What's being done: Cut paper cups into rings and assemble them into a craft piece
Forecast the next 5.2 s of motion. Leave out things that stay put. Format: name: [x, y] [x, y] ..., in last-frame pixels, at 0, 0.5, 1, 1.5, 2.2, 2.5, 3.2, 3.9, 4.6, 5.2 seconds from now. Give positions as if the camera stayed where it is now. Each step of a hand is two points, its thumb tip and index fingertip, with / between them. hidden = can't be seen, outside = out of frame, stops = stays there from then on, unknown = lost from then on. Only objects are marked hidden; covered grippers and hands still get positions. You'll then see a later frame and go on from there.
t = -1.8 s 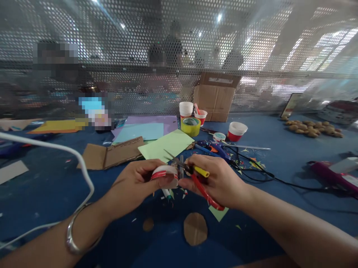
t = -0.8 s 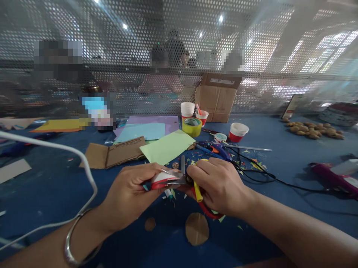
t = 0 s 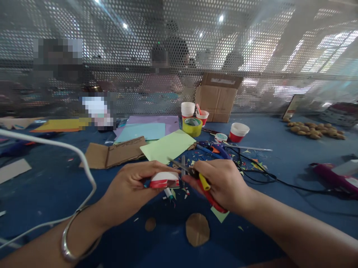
red and white cut paper cup base: [165, 180] [154, 162] [154, 163] [152, 166] [159, 162] [164, 167] [169, 187] [168, 184] [169, 168] [169, 166]
scissors with red and yellow handles: [200, 182] [196, 181] [197, 181] [197, 185] [202, 176] [201, 172] [198, 176] [194, 176] [194, 175] [190, 180]
left hand: [173, 183]/[181, 177] [159, 165]/[165, 150] [155, 166]/[166, 148] [152, 167]/[166, 155] [154, 163]/[166, 152] [169, 168]/[167, 167] [177, 191]/[177, 192] [179, 191]/[177, 189] [171, 170]/[170, 172] [173, 168]/[171, 163]
right hand: [188, 177]/[198, 182] [177, 205]/[196, 203] [177, 198]/[199, 209] [176, 203]/[193, 212] [185, 189]/[204, 202] [182, 189]/[195, 186] [178, 193]/[184, 185] [177, 187]/[188, 186] [176, 185]/[192, 185] [169, 193]/[187, 193]

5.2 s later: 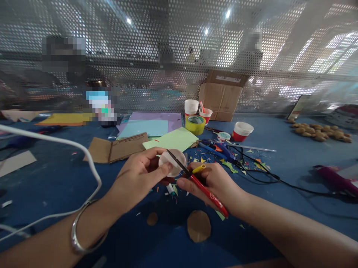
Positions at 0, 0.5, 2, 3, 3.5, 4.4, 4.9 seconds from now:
red and white cut paper cup base: [173, 162] [164, 153] [163, 155] [159, 151] [161, 153] [161, 156] [162, 153]
scissors with red and yellow handles: [194, 176] [195, 177] [198, 182] [195, 185] [196, 183] [196, 182] [203, 182]
left hand: [177, 164]/[175, 159] [166, 154]/[165, 151] [158, 158]/[167, 148] [151, 153]/[162, 145] [157, 154]/[159, 155] [159, 155]/[159, 157] [152, 155]/[164, 151]
right hand: [173, 189]/[191, 189] [173, 192]/[191, 194] [174, 193]/[204, 198] [180, 214]/[200, 209] [174, 201]/[202, 200] [173, 189]/[199, 204] [180, 193]/[201, 209]

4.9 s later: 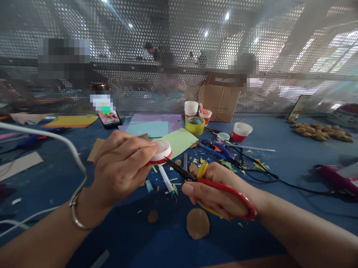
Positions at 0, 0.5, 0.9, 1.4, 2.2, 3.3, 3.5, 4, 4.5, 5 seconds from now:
red and white cut paper cup base: [161, 152] [171, 164] [172, 177] [172, 182] [155, 160] stops
scissors with red and yellow handles: [199, 179] [202, 168] [197, 174] [194, 177] [195, 176] [195, 179] [195, 179] [195, 180] [196, 183] [195, 180]
left hand: [152, 154]/[163, 150] [171, 166]/[174, 165] [183, 172]/[179, 177] [181, 178]/[178, 185] [159, 156]/[157, 160] [166, 159]/[162, 157] [166, 160]/[161, 159] [165, 160]/[159, 161] stops
right hand: [177, 189]/[197, 205] [184, 176]/[189, 167] [181, 183]/[194, 184] [186, 187]/[189, 185] [178, 187]/[193, 176] [179, 185]/[194, 184] [180, 183]/[194, 184] [184, 185]/[193, 184] [184, 182]/[193, 181] [186, 177]/[194, 178]

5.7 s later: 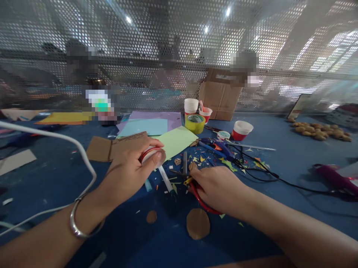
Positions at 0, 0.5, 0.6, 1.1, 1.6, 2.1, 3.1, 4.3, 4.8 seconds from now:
red and white cut paper cup base: [153, 157] [154, 158] [154, 158] [157, 154] [156, 152] [160, 159] [165, 167] [167, 170] [167, 173]
small dark-handled thread snips: [213, 130] [213, 130] [213, 130] [210, 127] [205, 135] [186, 165] [184, 169] [183, 175] [183, 177]
left hand: [161, 152]/[161, 148] [162, 150]/[161, 149] [163, 150]/[161, 149] [164, 151]/[162, 145] [166, 149]/[154, 151] [167, 162]/[167, 146] [165, 168]/[175, 151] [167, 171]/[178, 156] [179, 190]/[184, 163]
right hand: [196, 181]/[191, 171] [200, 190]/[194, 182] [200, 177]/[196, 171] [209, 131]/[211, 126] unknown

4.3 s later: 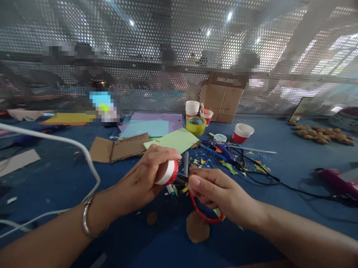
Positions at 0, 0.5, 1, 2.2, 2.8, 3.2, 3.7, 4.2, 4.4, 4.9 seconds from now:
red and white cut paper cup base: [168, 173] [168, 175] [166, 177] [164, 181] [164, 174] [164, 168] [170, 175] [174, 176] [173, 174] [173, 189]
small dark-handled thread snips: [184, 179] [184, 180] [180, 186] [177, 183] [179, 184] [192, 172] [195, 174] [197, 179] [198, 178] [194, 189]
left hand: [168, 173]/[179, 159] [179, 192]/[185, 166] [177, 179]/[182, 174] [172, 183]/[180, 173] [169, 176]/[179, 158] [175, 169]/[171, 170] [181, 174]/[176, 179] [179, 179]/[183, 180] [180, 179]/[181, 179] [177, 189]/[175, 198]
right hand: [186, 177]/[200, 197] [183, 182]/[202, 196] [179, 190]/[191, 196] [179, 192]/[194, 199] [180, 180]/[195, 192] [184, 180]/[196, 182] [186, 182]/[197, 181] [186, 189]/[194, 182] [185, 188]/[196, 181] [193, 196]/[197, 197]

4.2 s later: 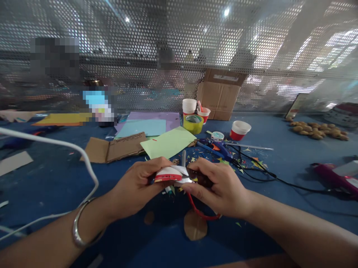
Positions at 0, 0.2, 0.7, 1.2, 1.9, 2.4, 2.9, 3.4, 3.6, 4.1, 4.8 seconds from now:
red and white cut paper cup base: [170, 175] [169, 173] [169, 188] [170, 202] [169, 176] [170, 175] [171, 183] [172, 179] [171, 179] [170, 173] [172, 180]
small dark-handled thread snips: [191, 177] [192, 176] [188, 187] [185, 187] [187, 171] [188, 175] [192, 185] [192, 181] [189, 178] [193, 168] [194, 169]
left hand: [175, 178]/[179, 178] [176, 178]/[177, 178] [173, 188]/[171, 197] [182, 201]/[173, 208] [182, 173]/[179, 181] [179, 178]/[183, 179] [176, 185]/[185, 183] [179, 185]/[186, 183] [181, 183]/[184, 184] [179, 176]/[182, 174] [186, 180]/[182, 167]
right hand: [181, 188]/[191, 181] [181, 187]/[192, 179] [190, 194]/[193, 195] [184, 194]/[196, 201] [183, 177]/[195, 184] [181, 184]/[192, 186] [182, 196]/[197, 196] [183, 190]/[202, 198] [185, 181]/[201, 193] [185, 180]/[201, 183] [185, 175]/[194, 179]

